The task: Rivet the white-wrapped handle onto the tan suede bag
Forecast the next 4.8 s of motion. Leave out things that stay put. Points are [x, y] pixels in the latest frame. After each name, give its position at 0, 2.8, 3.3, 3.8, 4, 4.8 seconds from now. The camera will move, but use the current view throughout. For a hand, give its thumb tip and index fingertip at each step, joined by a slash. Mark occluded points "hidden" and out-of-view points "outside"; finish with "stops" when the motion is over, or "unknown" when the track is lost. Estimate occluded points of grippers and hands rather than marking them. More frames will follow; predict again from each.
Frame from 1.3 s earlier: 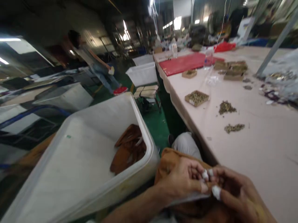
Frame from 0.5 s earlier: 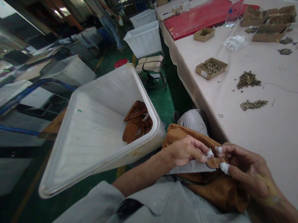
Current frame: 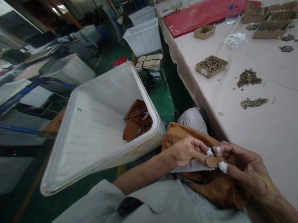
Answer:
tan suede bag: [205, 172] hidden hidden [200, 166] [208, 175] [206, 170]

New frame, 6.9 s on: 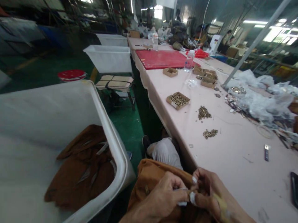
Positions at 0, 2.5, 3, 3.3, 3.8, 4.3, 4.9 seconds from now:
tan suede bag: [165, 195] hidden [170, 193] [185, 206] [186, 208] [186, 204] [173, 193]

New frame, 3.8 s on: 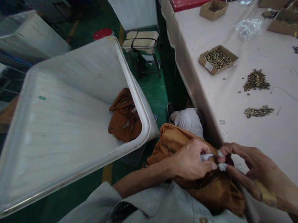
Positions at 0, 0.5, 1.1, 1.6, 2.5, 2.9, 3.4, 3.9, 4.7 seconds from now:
tan suede bag: [200, 173] [201, 170] [188, 156] [186, 154] [197, 167] [198, 171] [198, 172] [198, 175] [197, 177]
small brass rivet: hidden hidden hidden [245, 113] [240, 116] [216, 156] hidden hidden hidden
left hand: [218, 169]/[214, 165] [216, 167]/[213, 168] [212, 160]/[209, 156] [210, 160]/[208, 154] [215, 167]/[210, 163] [215, 167]/[211, 163] [213, 166]/[212, 166] [214, 168]/[212, 160] [216, 172]/[211, 155]
right hand: [226, 163]/[223, 159] [225, 162]/[225, 162] [256, 120]/[256, 119] [247, 115]/[243, 113] [243, 123]/[240, 121] [225, 165]/[220, 165] [224, 161]/[219, 162] [220, 163]/[219, 166] [219, 165]/[218, 167]

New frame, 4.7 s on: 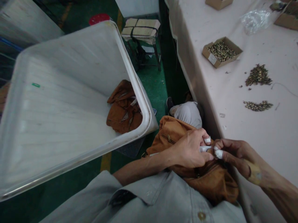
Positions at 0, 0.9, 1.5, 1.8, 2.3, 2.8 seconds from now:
tan suede bag: [196, 164] [195, 169] [203, 173] [212, 182] [228, 183] [232, 181]
left hand: [214, 159]/[210, 144] [217, 168]/[212, 152] [233, 176]/[227, 152] [248, 186]/[238, 159] [262, 182]/[250, 156] [258, 174]/[246, 150]
right hand: [217, 153]/[216, 156] [216, 163]/[215, 158] [234, 166]/[229, 160] [246, 172]/[236, 163] [266, 169]/[252, 168] [275, 173]/[265, 173]

